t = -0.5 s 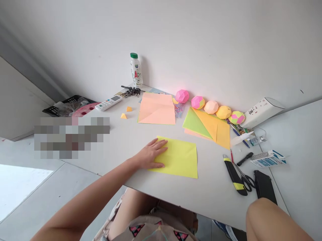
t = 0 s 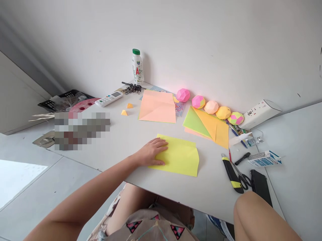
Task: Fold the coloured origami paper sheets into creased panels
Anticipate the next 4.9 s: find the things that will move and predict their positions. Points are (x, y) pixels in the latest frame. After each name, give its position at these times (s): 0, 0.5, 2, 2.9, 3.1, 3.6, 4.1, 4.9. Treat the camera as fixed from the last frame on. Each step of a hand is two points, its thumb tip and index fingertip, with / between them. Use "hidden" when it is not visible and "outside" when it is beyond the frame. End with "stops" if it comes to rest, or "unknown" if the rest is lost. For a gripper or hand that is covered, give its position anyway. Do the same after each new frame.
yellow origami paper sheet: (175, 155) (173, 157) (172, 153) (176, 151) (178, 152) (167, 146) (172, 160) (171, 166)
left hand: (165, 164)/(168, 150) (167, 155)/(165, 159) (165, 153)/(169, 156) (159, 150)/(160, 144) (159, 151)/(157, 152) (166, 157)/(166, 158) (168, 175)/(177, 172) (166, 159)/(183, 166)

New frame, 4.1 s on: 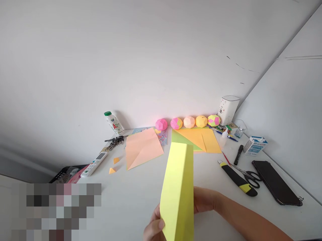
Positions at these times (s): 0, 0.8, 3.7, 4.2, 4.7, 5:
yellow origami paper sheet: (178, 192) (178, 200) (181, 196) (181, 196) (181, 196) (184, 199)
left hand: (162, 221)/(172, 210) (151, 205)/(173, 201) unknown

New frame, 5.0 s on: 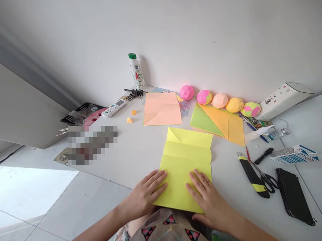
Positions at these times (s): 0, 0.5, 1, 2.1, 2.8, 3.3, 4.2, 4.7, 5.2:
yellow origami paper sheet: (185, 169) (188, 156) (189, 156) (193, 156) (201, 158) (201, 159) (203, 157) stops
left hand: (159, 194)/(169, 185) (164, 169)/(163, 170) (164, 165)/(162, 154) (186, 206)/(183, 176) (188, 205)/(186, 173) unknown
right hand: (193, 215)/(185, 186) (198, 171)/(193, 165) (188, 164)/(177, 159) (185, 164)/(174, 161) (181, 156)/(170, 153) (179, 156)/(171, 155) (180, 157)/(170, 155) stops

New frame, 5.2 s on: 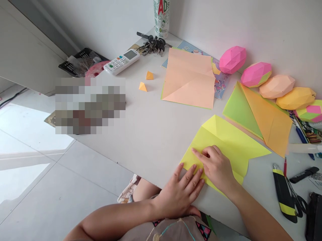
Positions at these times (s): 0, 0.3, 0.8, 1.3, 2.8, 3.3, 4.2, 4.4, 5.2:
yellow origami paper sheet: (222, 153) (222, 153) (221, 154) (222, 155) (221, 160) (217, 162) (210, 158) stops
left hand: (203, 216)/(204, 179) (204, 219)/(199, 176) (185, 200)/(179, 167) (187, 194)/(183, 171) (201, 171)/(190, 170) (196, 167)/(203, 163) (197, 191)/(216, 193) (210, 192)/(215, 195) (217, 201)/(229, 196)
right hand: (207, 157)/(192, 149) (208, 156)/(192, 149) (208, 156)/(191, 150) (208, 157)/(190, 150) (238, 196)/(244, 194) (240, 199)/(237, 192) (237, 197)/(233, 187) stops

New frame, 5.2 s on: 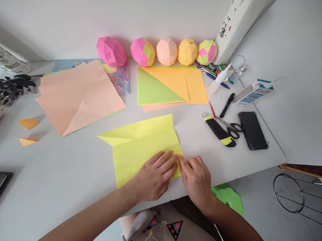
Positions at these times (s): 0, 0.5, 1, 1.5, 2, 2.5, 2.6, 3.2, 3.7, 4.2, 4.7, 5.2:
left hand: (170, 179)/(178, 166) (173, 176)/(179, 168) (172, 176)/(181, 168) (172, 177)/(186, 170) (172, 177)/(183, 169) (172, 178)/(183, 167) (172, 178)/(183, 167) (172, 177)/(182, 165) (172, 176)/(182, 164) (172, 176)/(181, 163) stops
right hand: (184, 162)/(179, 156) (195, 164)/(190, 162) (189, 169)/(191, 175) (192, 169)/(192, 171) (189, 171)/(191, 172) (190, 169)/(191, 172) (191, 169)/(191, 171) (190, 170)/(190, 171) (187, 166)/(190, 172) (188, 165)/(190, 172) (188, 166)/(190, 172) (192, 169)/(191, 164)

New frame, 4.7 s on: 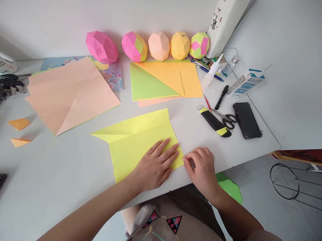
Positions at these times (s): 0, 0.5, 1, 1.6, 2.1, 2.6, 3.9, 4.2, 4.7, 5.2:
yellow origami paper sheet: (144, 144) (144, 144) (144, 144) (144, 144) (143, 149) (141, 150) (144, 149) (145, 148) (114, 162) (114, 162)
right hand: (186, 157)/(188, 162) (190, 159)/(188, 154) (180, 164)/(186, 145) (192, 160)/(188, 146) (181, 164)/(172, 149) (142, 187)/(130, 189) (194, 162)/(183, 164) (199, 161)/(190, 161) (161, 191)/(135, 192) (158, 197)/(133, 187)

